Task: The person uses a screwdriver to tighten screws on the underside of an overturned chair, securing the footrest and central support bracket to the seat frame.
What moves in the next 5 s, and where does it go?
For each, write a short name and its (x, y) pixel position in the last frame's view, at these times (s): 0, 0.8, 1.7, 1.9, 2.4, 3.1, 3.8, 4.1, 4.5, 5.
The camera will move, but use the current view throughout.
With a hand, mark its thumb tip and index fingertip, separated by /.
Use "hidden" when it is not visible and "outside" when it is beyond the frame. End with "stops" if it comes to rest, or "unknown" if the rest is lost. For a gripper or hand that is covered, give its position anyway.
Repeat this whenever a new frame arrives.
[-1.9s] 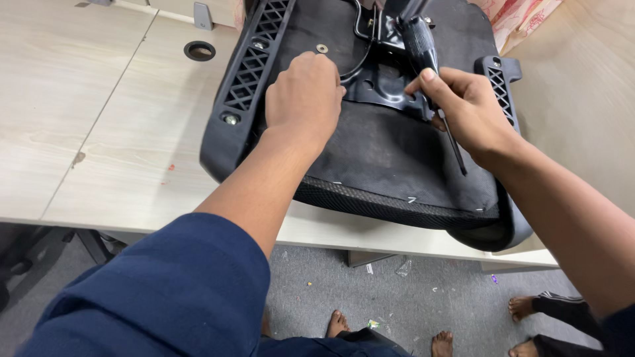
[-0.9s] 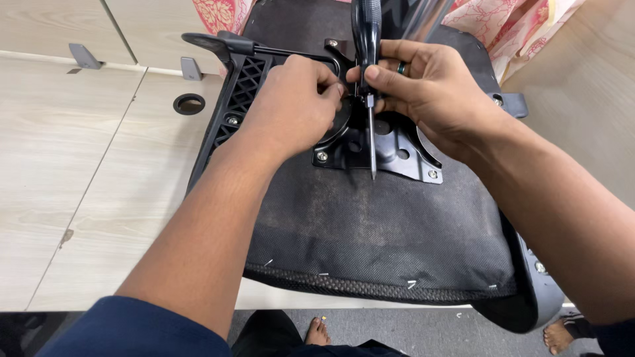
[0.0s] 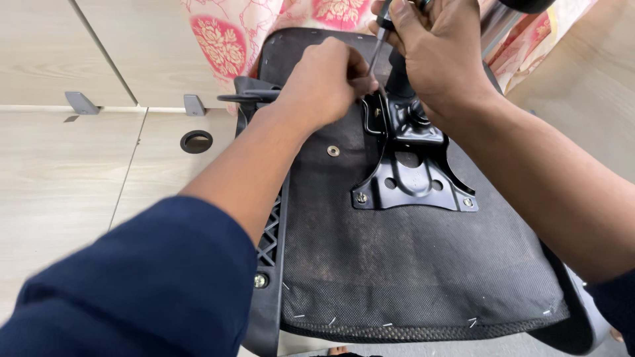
black-handled screwdriver: (387, 18) outside outside outside outside (373, 3) (374, 12) (375, 11) (377, 7) (384, 7)
left hand: (373, 84)/(361, 80) (343, 85)/(341, 82) (340, 86)/(333, 74) (348, 81)/(334, 76) (345, 79)/(336, 71) (341, 75)/(333, 67) (345, 72)/(335, 72) (342, 72)/(333, 70) (330, 73)/(335, 71) (330, 75)/(337, 71)
right hand: (397, 2)/(390, 14) (359, 15)/outside (359, 8)/outside (358, 7)/outside (359, 7)/outside (359, 7)/outside (361, 21)/(379, 3) (360, 17)/(374, 2) (362, 19)/(375, 4) (367, 21)/(374, 7)

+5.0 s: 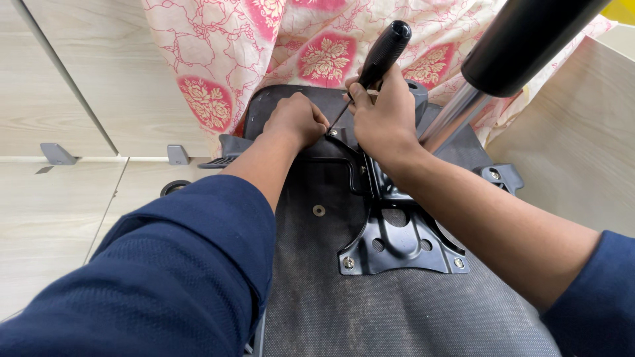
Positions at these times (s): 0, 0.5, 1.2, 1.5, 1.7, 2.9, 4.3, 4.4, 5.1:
black-handled screwdriver: (370, 74) (367, 74) (365, 74) (365, 73) (369, 71) (373, 71) (342, 67) (340, 68) (352, 69)
right hand: (355, 87)/(361, 74) (349, 86)/(360, 73) (349, 86)/(359, 72) (349, 84)/(358, 73) (352, 81)/(361, 71) (352, 84)/(360, 81) (333, 79)/(341, 70) (332, 78)/(344, 71) (342, 78)/(350, 58)

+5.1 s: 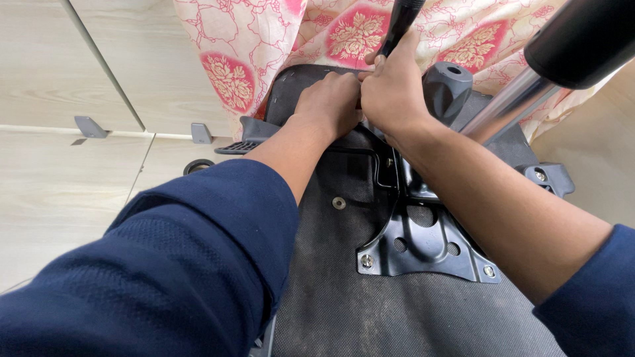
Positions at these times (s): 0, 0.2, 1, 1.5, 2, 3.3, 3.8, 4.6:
black-handled screwdriver: (388, 48) (383, 49) (383, 51) (375, 36) (380, 34) (381, 46) (390, 49) (381, 49)
left hand: (358, 109)/(352, 98) (355, 104)/(359, 94) (365, 92)/(364, 87) (366, 116)/(355, 93) (373, 113)/(355, 98) (365, 114)/(354, 97) stops
right hand: (376, 58)/(386, 35) (372, 63)/(396, 28) (367, 58)/(401, 27) (368, 44)/(371, 21) (368, 44)/(384, 31) (362, 58)/(390, 48) (375, 68)/(382, 37) (365, 54)/(377, 45)

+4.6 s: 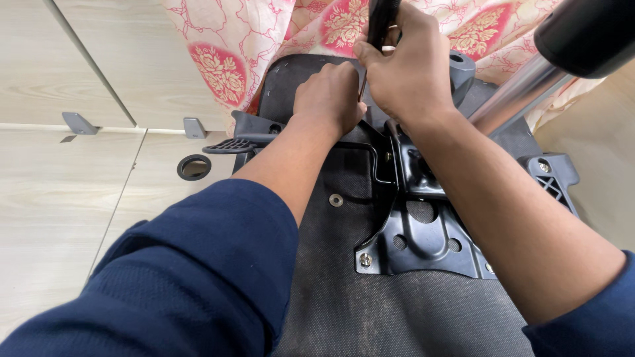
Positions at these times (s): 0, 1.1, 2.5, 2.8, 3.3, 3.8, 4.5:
black-handled screwdriver: (376, 38) (361, 31) (371, 32) (370, 34) (364, 33) (366, 31) (383, 33)
left hand: (361, 108)/(347, 86) (359, 95)/(354, 81) (356, 94)/(358, 82) (353, 102)/(354, 88) (356, 95)/(351, 88) (355, 102)/(353, 84) (356, 107)/(350, 89)
right hand: (359, 43)/(372, 34) (350, 47)/(349, 30) (360, 51)/(360, 33) (357, 46)/(359, 33) (347, 49)/(365, 34) (351, 52)/(358, 45) (362, 48)/(363, 20)

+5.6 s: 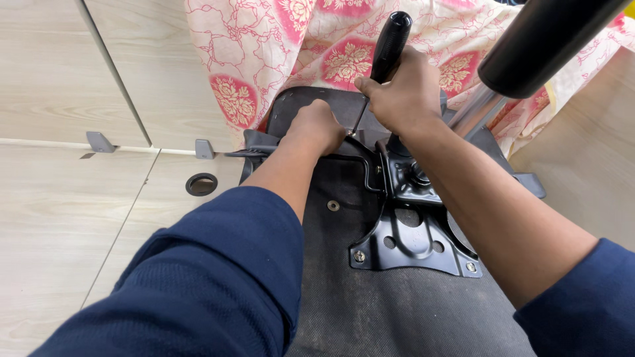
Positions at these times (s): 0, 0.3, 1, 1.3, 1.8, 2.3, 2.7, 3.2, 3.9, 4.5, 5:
black-handled screwdriver: (381, 69) (379, 70) (382, 73) (385, 71) (382, 74) (376, 67) (374, 69) (370, 70) (367, 69) (364, 69) (362, 74)
left hand: (336, 131)/(324, 122) (343, 135)/(326, 136) (328, 155)/(327, 149) (339, 131)/(341, 123) (341, 141)/(346, 132) (340, 135)/(345, 132) (341, 135)/(346, 133) (341, 136)/(347, 134) (342, 134)/(347, 131) stops
right hand: (359, 84)/(379, 82) (355, 83)/(379, 71) (364, 84)/(367, 77) (365, 77)/(371, 73) (360, 83)/(363, 78) (362, 81)/(365, 66) (358, 80)/(369, 72) (358, 78)/(367, 71) (352, 76)/(365, 67) (346, 82)/(350, 81) (351, 82)/(353, 83)

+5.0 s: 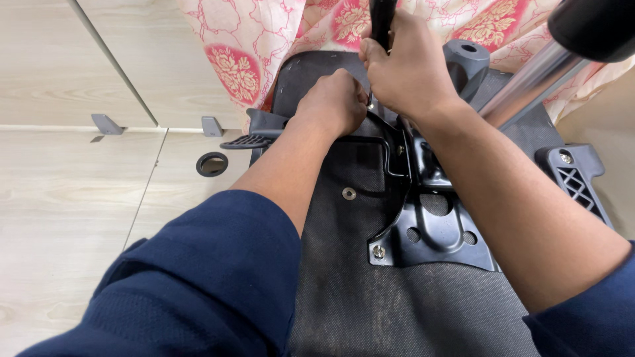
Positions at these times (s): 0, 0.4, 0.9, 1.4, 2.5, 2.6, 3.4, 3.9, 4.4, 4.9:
black-handled screwdriver: (380, 32) (376, 38) (378, 33) (378, 33) (374, 67) (369, 76) (349, 177) (321, 204) (310, 289) (318, 295)
left hand: (358, 105)/(360, 104) (359, 95)/(357, 99) (362, 94)/(356, 96) (375, 104)/(361, 95) (353, 112)/(345, 113) (349, 126)/(345, 118) (286, 219)/(251, 202) (299, 257)/(306, 270) (296, 257)/(287, 268) (296, 260)/(292, 281)
right hand: (366, 42)/(368, 44) (360, 41)/(366, 39) (360, 38)/(372, 34) (359, 42)/(369, 29) (360, 86)/(366, 71) (358, 98)/(360, 81) (349, 178)/(335, 166) (299, 248)/(291, 216) (274, 341)/(269, 292) outside/(271, 314)

